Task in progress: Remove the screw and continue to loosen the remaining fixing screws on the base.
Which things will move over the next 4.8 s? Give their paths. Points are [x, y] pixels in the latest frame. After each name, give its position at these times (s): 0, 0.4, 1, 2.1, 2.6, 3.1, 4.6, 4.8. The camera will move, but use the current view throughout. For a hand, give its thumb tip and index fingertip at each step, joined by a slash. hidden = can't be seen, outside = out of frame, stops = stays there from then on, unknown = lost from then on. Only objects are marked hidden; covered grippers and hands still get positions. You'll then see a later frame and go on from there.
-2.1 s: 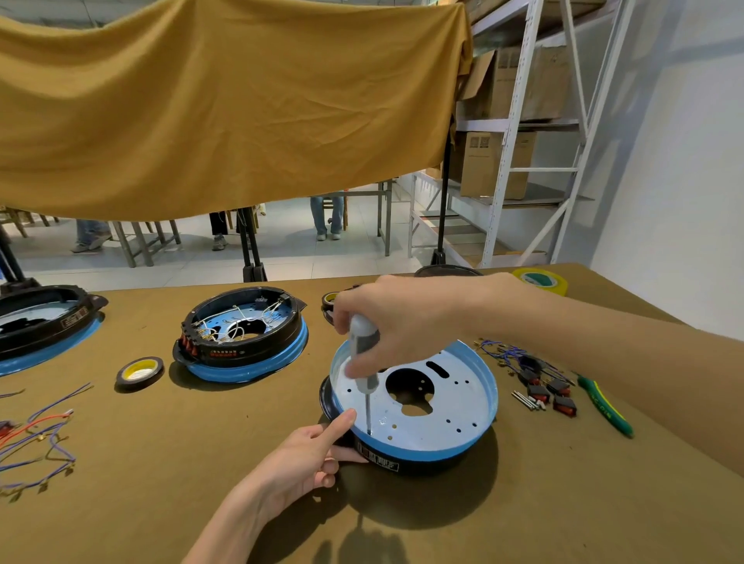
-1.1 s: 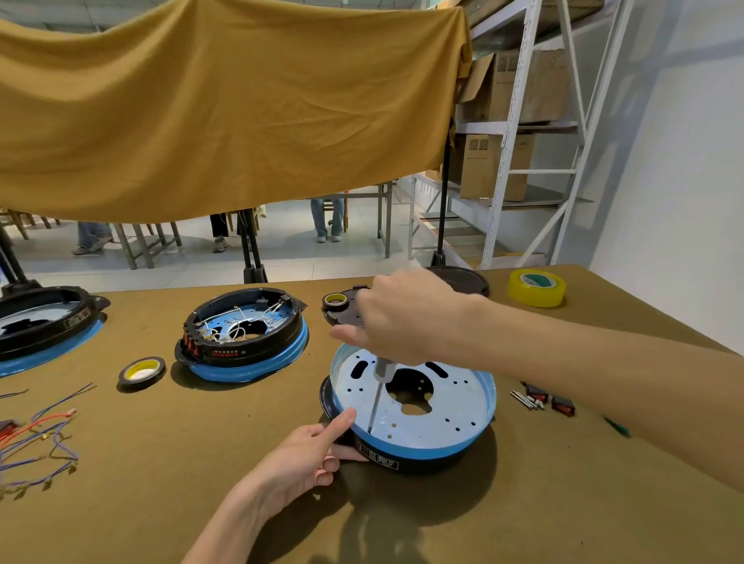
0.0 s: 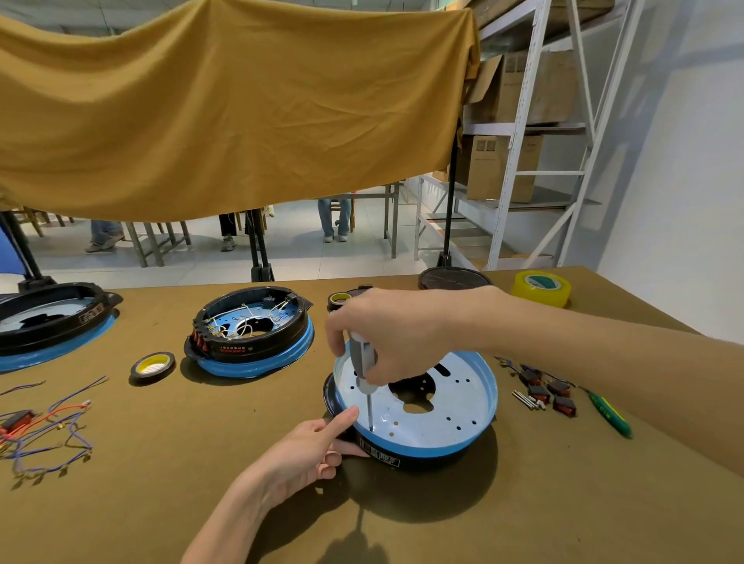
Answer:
grey and white screwdriver: [365, 374] [363, 368] [367, 372] [374, 372] [366, 373] [376, 373] [505, 384] [498, 386]
black plastic ring housing: [405, 430] [404, 430] [403, 431] [404, 431] [404, 430] [403, 430] [381, 408] [384, 412]
left hand: [359, 406]/[358, 424] [359, 407]/[358, 425] [358, 407]/[360, 425] [357, 406]/[358, 425] [359, 405]/[359, 427] [357, 404]/[357, 427] [341, 391]/[342, 416] [343, 395]/[345, 419]
right hand: [358, 374]/[340, 347] [343, 358]/[345, 324] [350, 351]/[348, 339] [351, 352]/[351, 333] [367, 381]/[344, 349] [349, 353]/[373, 334] [504, 393]/[509, 378] [495, 387]/[504, 366]

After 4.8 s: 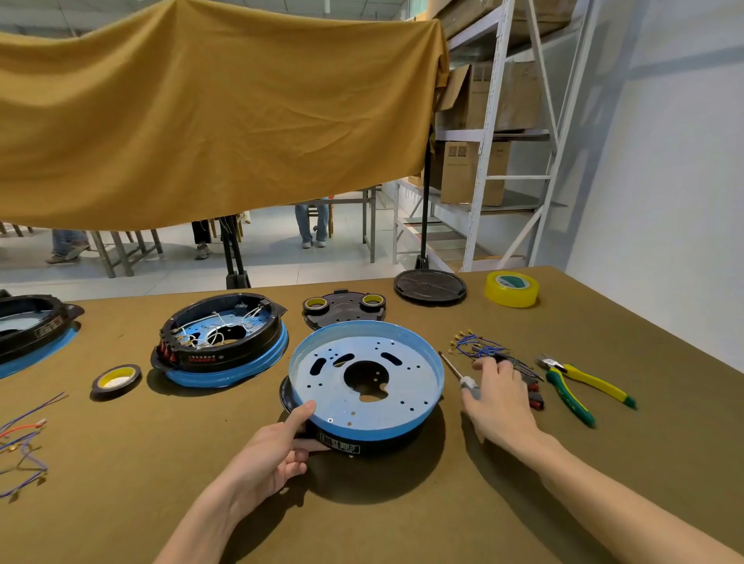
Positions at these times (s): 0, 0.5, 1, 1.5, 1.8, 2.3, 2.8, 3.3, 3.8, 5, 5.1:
small metal screw: [330, 420] [333, 424] hidden hidden hidden hidden hidden hidden hidden [480, 359] [484, 370]
right hand: [466, 384]/[474, 364] [331, 415]/[326, 412] [327, 418]/[321, 412] [329, 421]/[322, 419] [329, 420]/[321, 418] [326, 420]/[327, 417] [326, 420]/[320, 411] [330, 420]/[321, 418] [328, 420]/[327, 423] [481, 356]/[485, 369] [485, 368]/[491, 379]

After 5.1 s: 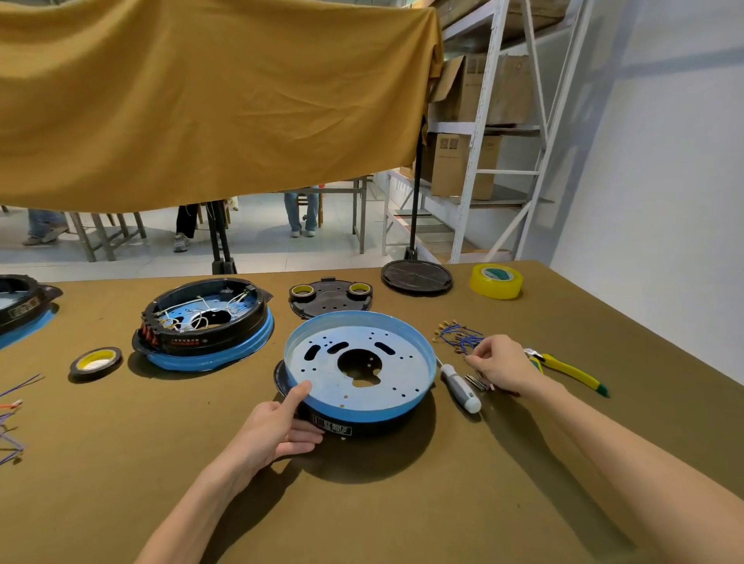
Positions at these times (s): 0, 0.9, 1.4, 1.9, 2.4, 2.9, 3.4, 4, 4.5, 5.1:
blue perforated round plate: [360, 365] [373, 353] [370, 339] [368, 353] [367, 356] [367, 356] [369, 357] [303, 350] [313, 355] [337, 353]
black plastic ring housing: [351, 399] [362, 385] [356, 371] [355, 385] [361, 389] [361, 389] [361, 389] [359, 370] [415, 315] [494, 307]
small metal nut: hidden hidden hidden hidden [351, 397] [404, 396] hidden hidden hidden hidden
left hand: [311, 380]/[305, 405] [336, 394]/[331, 401] [340, 412]/[341, 396] [272, 391]/[288, 394] [345, 395]/[332, 368] [392, 394]/[388, 364] [388, 413]/[381, 401] [325, 412]/[323, 399] [331, 425]/[332, 409] [363, 395]/[363, 383]
right hand: [467, 356]/[472, 367] [357, 428]/[338, 368] [353, 405]/[336, 342] [360, 426]/[339, 378] [354, 401]/[345, 394] [411, 397]/[406, 394] [471, 358]/[469, 356] [411, 375]/[416, 388] [462, 322]/[468, 324] [535, 327]/[543, 334]

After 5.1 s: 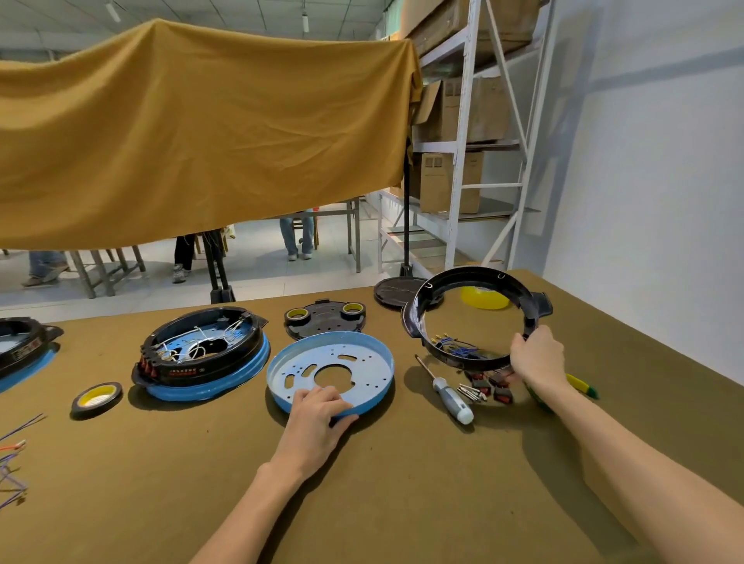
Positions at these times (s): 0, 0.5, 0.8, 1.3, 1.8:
blue perforated round plate: [331, 373] [358, 374] stops
black plastic ring housing: [475, 319] [414, 334] [367, 344] [357, 403] [365, 418]
left hand: [357, 413]/[357, 401] [327, 353]/[338, 348] [335, 347]/[315, 314] [297, 382]/[296, 402] [305, 406]/[297, 404]
right hand: [519, 335]/[528, 341] [458, 358]/[460, 369] [426, 383]/[437, 387] [409, 382]/[417, 416] [417, 391]/[427, 417]

